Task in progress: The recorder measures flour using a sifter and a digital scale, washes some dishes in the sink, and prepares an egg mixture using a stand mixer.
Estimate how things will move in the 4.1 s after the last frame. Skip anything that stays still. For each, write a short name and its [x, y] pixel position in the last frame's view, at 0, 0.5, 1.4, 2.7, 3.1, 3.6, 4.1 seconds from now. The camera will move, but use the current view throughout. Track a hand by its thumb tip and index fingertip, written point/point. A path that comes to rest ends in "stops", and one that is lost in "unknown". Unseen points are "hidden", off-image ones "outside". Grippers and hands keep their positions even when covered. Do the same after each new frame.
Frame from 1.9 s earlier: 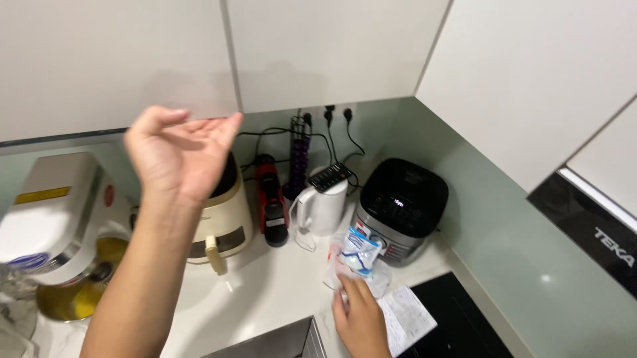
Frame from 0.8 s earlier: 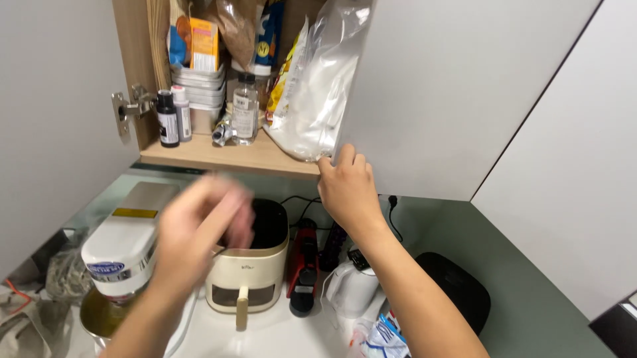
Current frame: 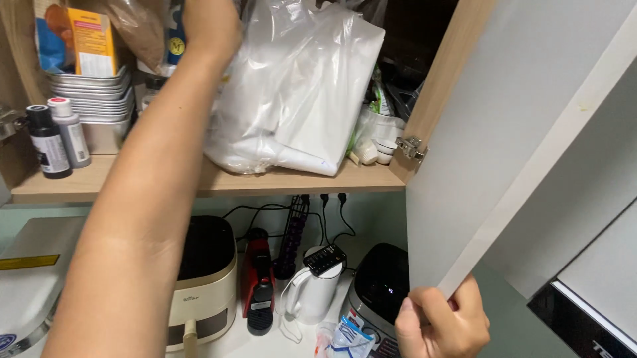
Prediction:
yellow and white flour bag: [223, 89] [242, 103] outside outside outside outside outside
white cabinet door: [513, 129] [517, 145] [350, 178] hidden hidden hidden hidden
right hand: [407, 302]/[411, 292] [435, 307]/[436, 299] outside outside outside outside outside

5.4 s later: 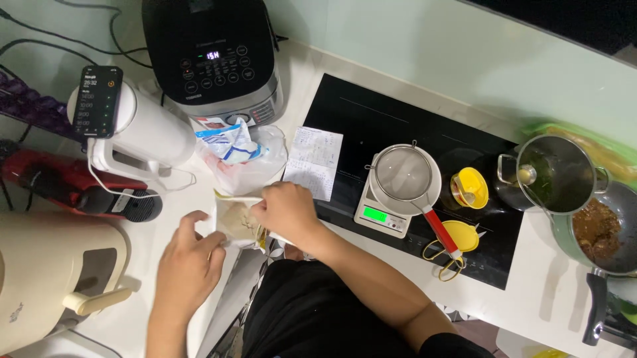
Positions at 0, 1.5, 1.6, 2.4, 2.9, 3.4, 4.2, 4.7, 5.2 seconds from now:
yellow and white flour bag: [242, 222] [356, 165] [379, 170] [394, 173] [393, 166] [393, 165] [397, 163] stops
left hand: [225, 249]/[222, 239] [331, 215]/[305, 156] [333, 212]/[309, 148] [369, 161]/[357, 124] [361, 152]/[353, 118] [365, 147]/[357, 112] [370, 146]/[360, 112] stops
right hand: [262, 204]/[272, 206] [438, 201]/[498, 113] [436, 190]/[456, 121] [447, 171]/[448, 167] [451, 169]/[452, 165] [453, 169]/[455, 165] [457, 170]/[457, 168] [460, 169]/[461, 165] [466, 170]/[466, 166]

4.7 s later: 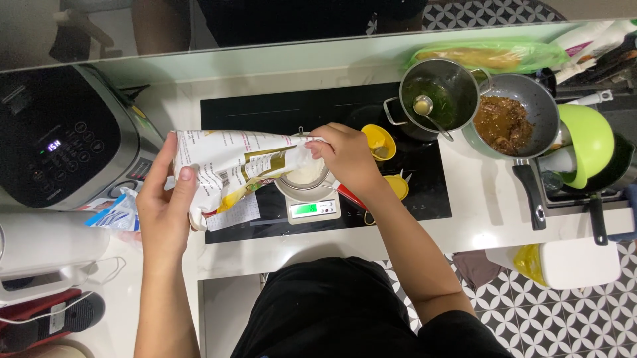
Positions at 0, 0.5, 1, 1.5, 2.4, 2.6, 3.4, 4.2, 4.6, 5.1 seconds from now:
yellow and white flour bag: [241, 167] [245, 164] [239, 166] [242, 165] [236, 163] [230, 156] [243, 160] [242, 160] [238, 162] [235, 162]
left hand: [190, 169]/[172, 137] [197, 167]/[178, 136] [189, 168]/[171, 137] [191, 166]/[172, 135] [182, 168]/[162, 135] [171, 162]/[153, 129] [192, 161]/[174, 131] [194, 163]/[171, 131] [191, 163]/[168, 131] [188, 167]/[167, 136]
right hand: [311, 142]/[311, 138] [317, 140]/[316, 137] [313, 145]/[311, 143] [314, 141]/[313, 138] [309, 140]/[310, 129] [310, 134]/[316, 116] [319, 137]/[319, 130] [319, 140]/[320, 136] stops

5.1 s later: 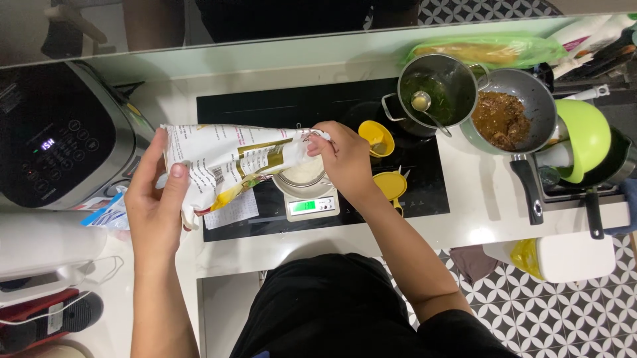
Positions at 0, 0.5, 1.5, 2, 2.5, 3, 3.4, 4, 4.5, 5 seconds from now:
yellow and white flour bag: [233, 161] [235, 159] [232, 164] [224, 192] [199, 233] [149, 290] [164, 266] [164, 279] [164, 290] [103, 289]
left hand: [184, 166]/[163, 135] [186, 165]/[164, 133] [185, 166]/[164, 135] [173, 215]/[174, 193] [178, 272]/[196, 247] [149, 309]/[160, 284] [158, 294]/[170, 270] [171, 277]/[202, 264] [176, 284]/[218, 286] [75, 328]/[49, 317]
right hand: [314, 137]/[314, 132] [316, 138]/[316, 133] [314, 139]/[315, 135] [279, 156]/[280, 139] [139, 313]/[91, 308] [78, 327]/[79, 246] [101, 301]/[94, 239] [147, 244]/[126, 228] [139, 237]/[138, 234] [125, 236]/[124, 231]

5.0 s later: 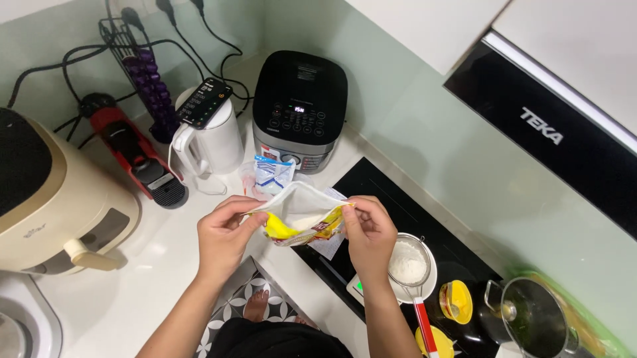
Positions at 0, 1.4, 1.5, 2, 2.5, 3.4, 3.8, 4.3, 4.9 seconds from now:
yellow and white flour bag: [302, 219] [319, 248] [315, 249] [308, 253] [314, 251] [292, 247] [267, 230] [241, 154] hidden
left hand: [263, 221]/[259, 201] [298, 247]/[300, 238] [291, 249]/[296, 239] [284, 251]/[289, 243] [304, 251]/[307, 243] [259, 254]/[264, 245] outside outside unknown
right hand: [348, 207]/[348, 205] [344, 247]/[345, 243] [346, 247]/[346, 244] [332, 258]/[328, 247] [320, 259]/[320, 242] [312, 256]/[325, 204] [271, 260]/[265, 235] [238, 242]/[232, 213] unknown

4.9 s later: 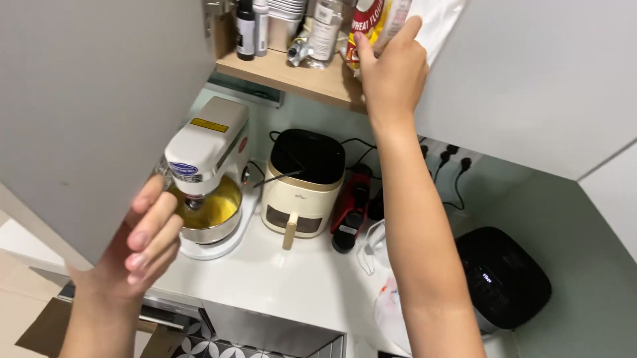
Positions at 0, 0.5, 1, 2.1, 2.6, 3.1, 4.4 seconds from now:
white cabinet door: [90, 104] [323, 136] hidden hidden hidden hidden hidden
left hand: [108, 193]/[137, 209] [311, 168]/[307, 191] unknown
right hand: [358, 35]/[399, 32] [337, 237]/[344, 238] outside outside outside outside outside

